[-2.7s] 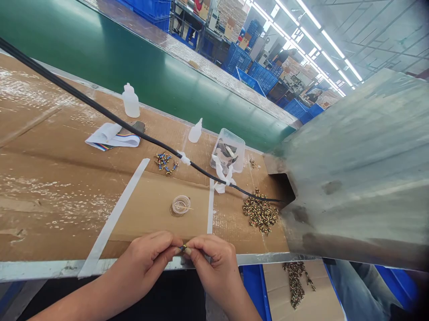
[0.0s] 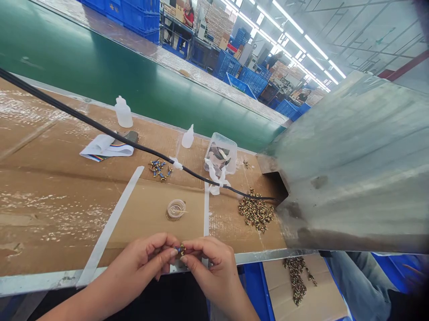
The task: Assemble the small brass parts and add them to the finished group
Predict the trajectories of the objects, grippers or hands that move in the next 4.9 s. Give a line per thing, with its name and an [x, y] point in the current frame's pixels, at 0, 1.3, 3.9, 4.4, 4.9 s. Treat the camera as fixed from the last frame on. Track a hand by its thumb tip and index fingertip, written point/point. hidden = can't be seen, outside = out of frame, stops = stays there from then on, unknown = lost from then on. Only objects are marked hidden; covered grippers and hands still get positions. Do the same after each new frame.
small brass and blue part: [181, 249] [180, 247] hidden hidden [201, 240]
left hand: [180, 247]/[178, 258] [175, 248]/[167, 275] [68, 199]/[102, 194] [148, 219]/[154, 220] unknown

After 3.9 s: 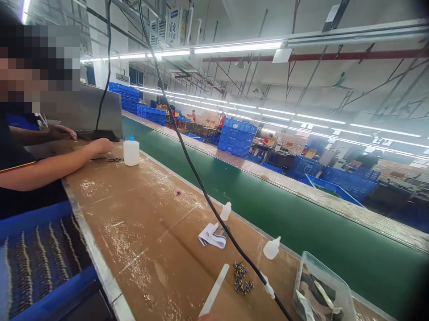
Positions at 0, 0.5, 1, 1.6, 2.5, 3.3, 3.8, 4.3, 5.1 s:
left hand: [212, 279]/[219, 282] outside unknown

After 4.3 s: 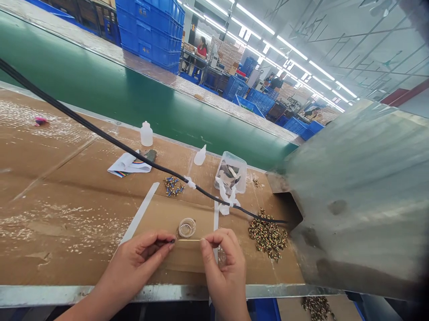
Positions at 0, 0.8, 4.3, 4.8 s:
wooden toothpick: [190, 240] [184, 248] hidden hidden
right hand: [207, 240]/[203, 247] [197, 254]/[192, 257] [247, 255]/[245, 242] unknown

